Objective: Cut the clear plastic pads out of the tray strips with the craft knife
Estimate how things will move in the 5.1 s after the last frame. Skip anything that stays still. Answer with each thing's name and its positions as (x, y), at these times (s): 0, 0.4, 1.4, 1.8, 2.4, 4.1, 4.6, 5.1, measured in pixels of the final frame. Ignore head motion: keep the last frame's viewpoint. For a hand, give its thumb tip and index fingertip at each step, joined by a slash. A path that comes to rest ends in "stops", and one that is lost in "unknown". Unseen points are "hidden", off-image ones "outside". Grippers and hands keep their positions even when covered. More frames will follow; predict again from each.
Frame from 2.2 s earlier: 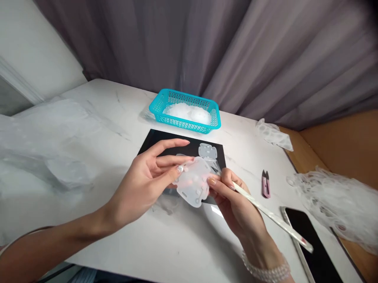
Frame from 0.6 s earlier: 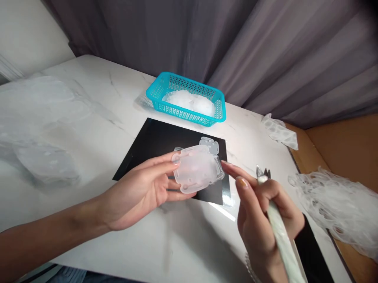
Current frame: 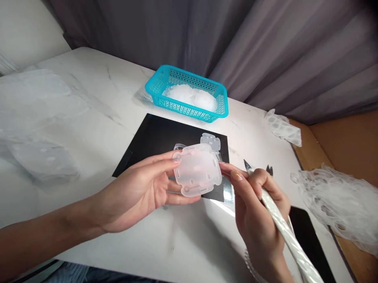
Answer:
white craft knife: (282, 228) (282, 227) (293, 243) (307, 245) (322, 246) (270, 165) (270, 167) (223, 173)
clear plastic tray strip: (209, 145) (209, 145) (209, 145) (181, 169) (185, 171) (219, 192) (185, 173) (174, 176)
clear plastic pad: hidden hidden hidden hidden hidden (236, 182) (202, 157) (194, 152)
left hand: (185, 157)/(202, 153) (184, 158)/(202, 157) (185, 153)/(188, 139) (165, 158)/(164, 152) (175, 197)/(171, 206) unknown
right hand: (234, 172)/(252, 198) (231, 173)/(250, 197) (221, 175)/(241, 191) unknown

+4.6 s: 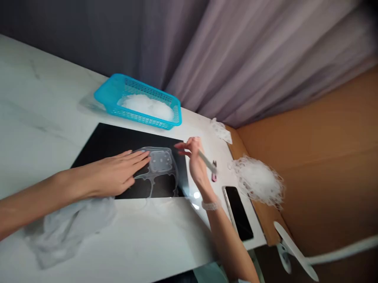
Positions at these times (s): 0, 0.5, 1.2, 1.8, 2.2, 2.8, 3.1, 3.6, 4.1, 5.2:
white craft knife: (206, 160) (175, 172) (170, 175) (168, 201) (165, 186) (154, 200) (162, 190) (146, 201) (182, 160) (177, 182)
clear plastic tray strip: (145, 179) (136, 185) (133, 186) (135, 186) (136, 186) (136, 183) (137, 181) (135, 179) (144, 178) (116, 185)
clear plastic pad: (161, 161) (152, 158) (150, 158) (151, 162) (149, 160) (150, 158) (149, 158) (152, 157) (154, 155) (155, 162)
left hand: (132, 170)/(149, 160) (136, 186)/(146, 166) (136, 188)/(145, 169) (134, 187)/(146, 168) (133, 187)/(145, 170) (131, 186)/(143, 174) (134, 182)/(143, 172) (133, 183)/(143, 171) (134, 182)/(147, 165) (147, 152)/(143, 154)
right hand: (191, 136)/(184, 143) (149, 160)/(148, 160) (144, 163)/(141, 166) (148, 174)/(143, 174) (144, 167)/(140, 168) (144, 173)/(140, 167) (145, 168)/(140, 164) (142, 172)/(136, 164) (162, 151)/(157, 149) (173, 168)/(177, 173)

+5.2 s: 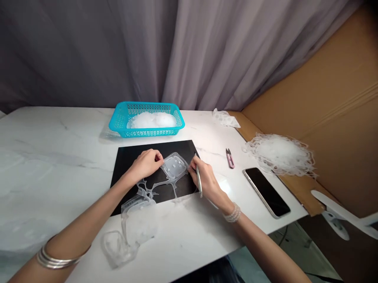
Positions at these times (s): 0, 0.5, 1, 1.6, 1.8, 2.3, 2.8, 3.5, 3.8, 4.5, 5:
white craft knife: (198, 178) (285, 155) (174, 151) (186, 158) (185, 164) (183, 176) (186, 178) (187, 181) (187, 178) (188, 159) (187, 159)
clear plastic tray strip: (149, 193) (227, 183) (187, 178) (176, 165) (174, 163) (176, 160) (176, 160) (172, 156) (176, 159) (181, 171) (180, 168)
clear plastic pad: (174, 166) (247, 161) (166, 163) (165, 162) (164, 162) (164, 162) (164, 162) (160, 161) (163, 162) (162, 159) (164, 159)
left hand: (165, 160)/(162, 162) (257, 190)/(244, 203) (159, 180)/(161, 187) (164, 189)/(165, 172) (164, 189)/(165, 173) (165, 190)/(165, 174) (161, 189)/(165, 177) (162, 188)/(164, 176) (163, 187)/(163, 172) stops
right hand: (191, 167)/(195, 170) (254, 135)/(272, 141) (170, 144)/(170, 146) (170, 161)/(167, 165) (167, 167)/(167, 170) (167, 173)/(163, 176) (167, 174)/(160, 173) (165, 174)/(156, 171) (166, 172)/(162, 170) (169, 159)/(163, 161) (166, 164)/(161, 165)

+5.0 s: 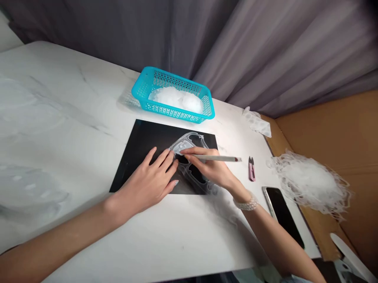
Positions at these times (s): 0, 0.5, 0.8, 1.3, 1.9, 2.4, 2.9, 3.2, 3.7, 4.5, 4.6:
white craft knife: (213, 158) (208, 185) (247, 186) (239, 226) (249, 163) (215, 207) (201, 221) (196, 246) (191, 228) (182, 235) (189, 233)
clear plastic tray strip: (198, 164) (199, 157) (198, 167) (205, 170) (205, 166) (193, 160) (188, 159) (188, 161) (187, 159) (193, 157) (192, 157)
clear plastic pad: (183, 147) (182, 152) (182, 160) (186, 159) (191, 176) (184, 174) (185, 173) (186, 176) (186, 171) stops
left hand: (177, 179)/(177, 161) (174, 184)/(175, 169) (163, 150)/(166, 148) (186, 142)/(184, 144) (179, 167)/(177, 165) (167, 198)/(176, 180) (169, 202)/(177, 180) (167, 200)/(176, 180) (163, 203)/(170, 193) (166, 201)/(171, 195) (166, 201)/(174, 193)
right hand: (186, 155)/(179, 154) (181, 171)/(171, 164) (227, 163)/(219, 170) (238, 205)/(229, 211) (236, 150)/(239, 152) (195, 180)/(190, 172) (181, 186)/(175, 185) (185, 202)/(175, 198) (181, 193)/(172, 185) (172, 191)/(168, 177) (177, 192)/(170, 179)

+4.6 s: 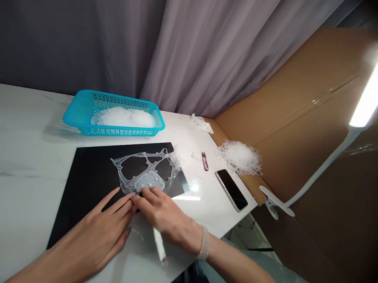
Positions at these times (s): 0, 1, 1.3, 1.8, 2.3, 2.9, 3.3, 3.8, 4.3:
white craft knife: (158, 241) (226, 203) (200, 185) (190, 200) (211, 197) (211, 202) (212, 209) (213, 212) (214, 205)
clear plastic tray strip: (150, 169) (170, 165) stops
clear plastic pad: (149, 182) (150, 190) (147, 189) (149, 191) (149, 187) (150, 189) (151, 194) (151, 198) (156, 199)
left hand: (131, 224)/(141, 211) (153, 167)/(163, 172) (162, 183)/(162, 179) (163, 189)/(164, 188) (160, 185)/(163, 180) (160, 188)/(165, 185) (161, 193)/(171, 192) (159, 201)/(169, 197) (163, 195)/(163, 193)
right hand: (139, 208)/(131, 199) (214, 186)/(172, 186) (174, 180)/(184, 183) (167, 186)/(177, 186) (177, 179)/(196, 186) (172, 189)/(193, 194) (172, 192)/(199, 200) (178, 200)/(207, 211) (176, 193)/(206, 199)

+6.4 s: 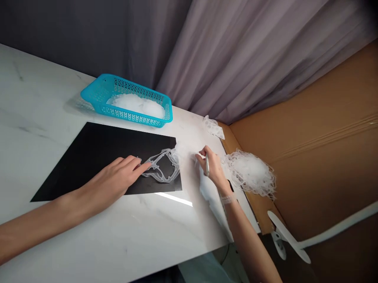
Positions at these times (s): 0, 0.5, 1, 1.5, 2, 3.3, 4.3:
white craft knife: (207, 164) (213, 142) (185, 141) (220, 131) (222, 138) (211, 165) (206, 157)
clear plastic tray strip: (165, 165) (156, 156) (146, 153) (148, 149) (151, 157) (156, 173) (166, 172)
left hand: (128, 173)/(151, 164) (112, 146)/(130, 138) unknown
right hand: (196, 154)/(204, 157) (193, 137)/(204, 136) (170, 140)/(181, 138) (188, 125)/(204, 123) (186, 117)/(200, 127) (178, 150)/(199, 153) (179, 147)/(197, 153)

